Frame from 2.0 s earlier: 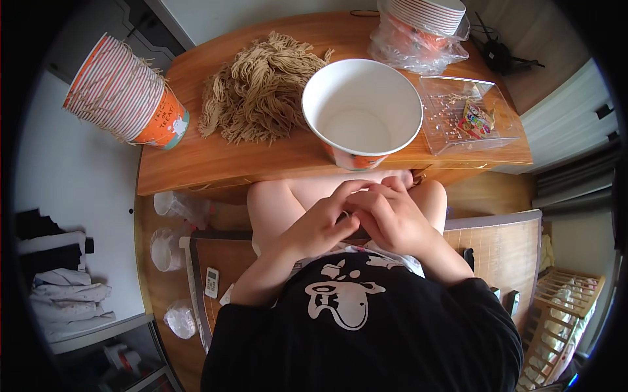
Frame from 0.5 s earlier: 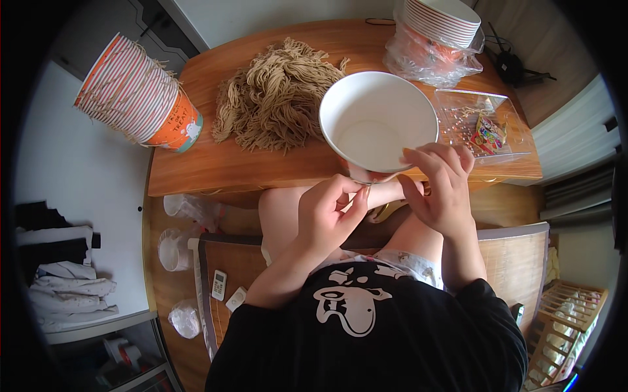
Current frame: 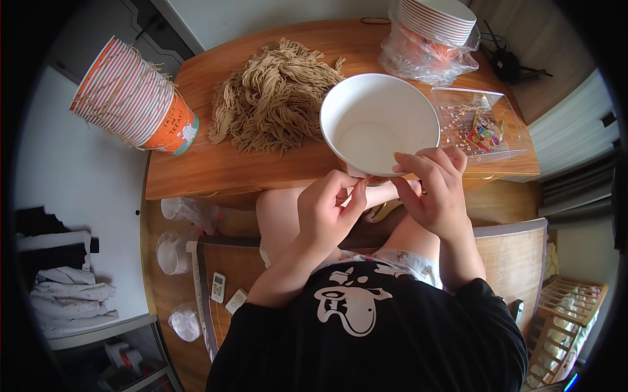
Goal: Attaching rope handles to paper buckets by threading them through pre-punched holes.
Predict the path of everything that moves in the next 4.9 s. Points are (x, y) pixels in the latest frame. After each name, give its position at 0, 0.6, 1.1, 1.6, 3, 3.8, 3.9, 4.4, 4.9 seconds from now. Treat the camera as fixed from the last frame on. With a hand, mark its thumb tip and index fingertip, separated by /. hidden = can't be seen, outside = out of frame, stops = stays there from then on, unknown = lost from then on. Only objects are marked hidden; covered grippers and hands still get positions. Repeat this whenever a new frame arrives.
tan rope handle: (367, 180) (375, 199) (379, 200) (369, 178) (366, 174) (377, 189) (375, 192) (374, 190) (364, 188)
left hand: (363, 185)/(354, 188) (368, 203)/(363, 202) (369, 204)/(369, 196) (362, 186)/(356, 182) (356, 172)/(369, 174) (370, 181)/(372, 174) (371, 183)/(375, 172) (371, 189)/(372, 179) (360, 180)/(358, 173)
right hand: (399, 178)/(400, 156) (383, 202)/(380, 192) (382, 198)/(379, 187) (393, 189)/(402, 169) (375, 200)/(362, 189) (380, 209)/(397, 194) (376, 210)/(389, 199) (375, 206)/(396, 192) (378, 183)/(380, 166)

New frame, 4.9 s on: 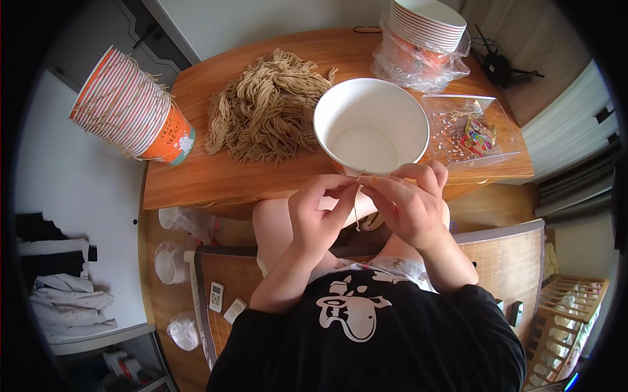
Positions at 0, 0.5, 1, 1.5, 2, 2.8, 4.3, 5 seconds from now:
tan rope handle: (357, 196) (357, 181) (358, 185) (357, 182) (364, 185) (362, 189) (373, 197) (378, 189)
left hand: (354, 188)/(351, 182) (350, 188)/(346, 181) (350, 189)/(347, 183) (352, 188)/(347, 181) (360, 193)/(357, 185) (360, 191)/(357, 185) (361, 181)/(373, 170) (370, 182)/(372, 170)
right hand: (371, 191)/(372, 174) (364, 187)/(366, 172) (363, 185)/(360, 168) (366, 184)/(370, 169) (373, 188)/(372, 178) (374, 188)/(370, 181) (376, 203)/(385, 187) (381, 190)/(391, 181)

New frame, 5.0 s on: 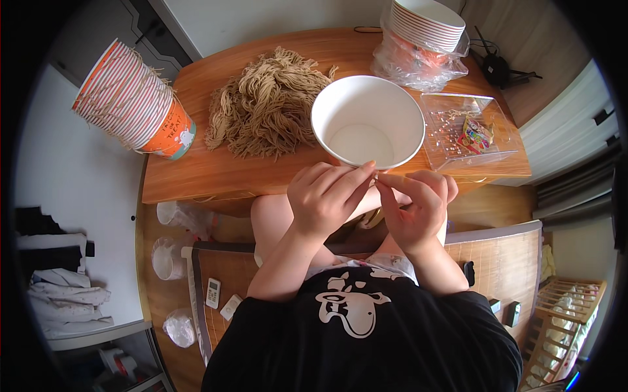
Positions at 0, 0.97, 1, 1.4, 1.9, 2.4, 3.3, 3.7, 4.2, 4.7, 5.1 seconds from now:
orange paper bucket with white interior: (368, 124) (379, 134) (381, 136) (366, 145) (347, 165) (375, 145) (417, 108) (480, 70) (463, 57) (469, 68) (481, 71)
tan rope handle: (376, 182) (365, 203) (368, 203) (444, 150) (369, 155) (385, 146) (414, 108) (470, 67) (475, 72) (484, 100) (483, 117)
left hand: (368, 176)/(371, 164) (360, 184)/(359, 172) (360, 184)/(357, 172) (346, 188)/(313, 157) (312, 118)/(317, 107) (311, 114)/(333, 91) (411, 167)/(385, 147) (465, 120)/(459, 105) (460, 114)/(461, 109) (442, 118)/(445, 123) (436, 103)/(440, 105)
right hand: (379, 183)/(389, 174) (372, 219)/(387, 198) (374, 226)/(385, 203) (446, 149)/(449, 139) (424, 166)/(421, 156) (405, 196)/(403, 185) (438, 171)/(433, 159) (483, 128)/(479, 117) (480, 123)/(482, 116) (470, 119)/(472, 109) (480, 116)/(480, 105)

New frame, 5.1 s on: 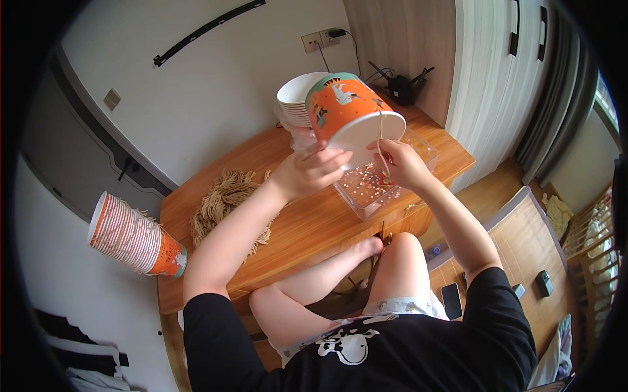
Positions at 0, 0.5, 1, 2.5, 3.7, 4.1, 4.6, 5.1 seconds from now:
orange paper bucket with white interior: (354, 118) (294, 209) (278, 220) (280, 220) (291, 214) (302, 210) (289, 213) (294, 210)
tan rope handle: (381, 152) (342, 206) (307, 226) (294, 211) (313, 200) (307, 188) (294, 236) (308, 213)
left hand: (332, 170)/(336, 170) (276, 247)/(269, 241) (307, 301)/(312, 287) (292, 274)/(298, 278) (298, 248)/(296, 250) (300, 245)/(299, 247) (290, 243)/(293, 242) (291, 245)/(300, 244)
right hand: (377, 153)/(373, 145) (399, 243)/(393, 258) (319, 274)/(308, 279) (304, 263)/(294, 261) (306, 247)/(287, 231) (302, 228)/(283, 216) (295, 229)/(269, 220) (305, 261)/(289, 254)

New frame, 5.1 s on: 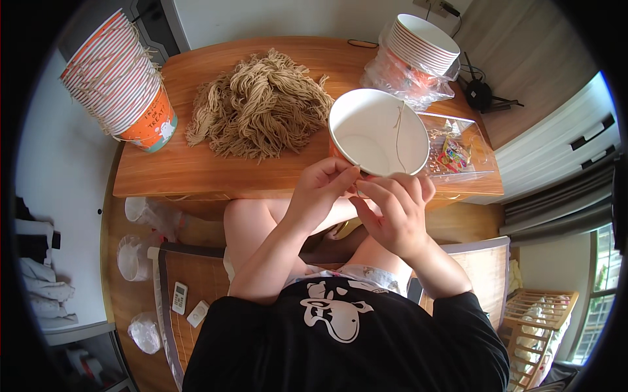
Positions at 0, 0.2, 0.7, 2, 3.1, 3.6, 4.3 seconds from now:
tan rope handle: (397, 150) (398, 153) (397, 162) (389, 133) (389, 136) stops
left hand: (351, 172)/(359, 175) (350, 174)/(358, 177) (354, 185)/(357, 179) (345, 186)/(341, 176) (347, 182)/(345, 173) (351, 185)/(351, 174) (351, 184)/(351, 176)
right hand: (358, 199)/(358, 184) (364, 196)/(369, 185) (364, 212)/(369, 201) (357, 184)/(345, 168) (359, 178)/(363, 165) (366, 177)/(374, 161) (366, 182)/(365, 170)

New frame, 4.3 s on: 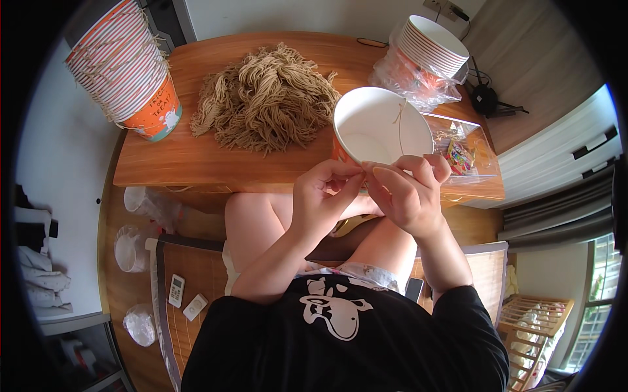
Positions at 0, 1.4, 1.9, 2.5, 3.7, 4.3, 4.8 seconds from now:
orange paper bucket with white interior: (382, 134) (382, 135) (382, 135) (385, 132) (354, 128) (297, 155) (310, 181)
tan rope handle: (400, 137) (377, 137) (386, 145) (377, 134) (376, 141) (355, 144) (375, 134)
left hand: (358, 181)/(358, 173) (367, 179)/(374, 168) (383, 200)/(383, 180) (371, 180)/(378, 173) (313, 176)/(303, 168) (261, 215)/(243, 205) (270, 237)/(253, 231)
right hand: (373, 179)/(374, 166) (382, 190)/(397, 178) (393, 195)/(413, 181) (385, 184)/(401, 172) (395, 210)/(393, 190) (367, 182)/(391, 152) (374, 136)/(387, 128)

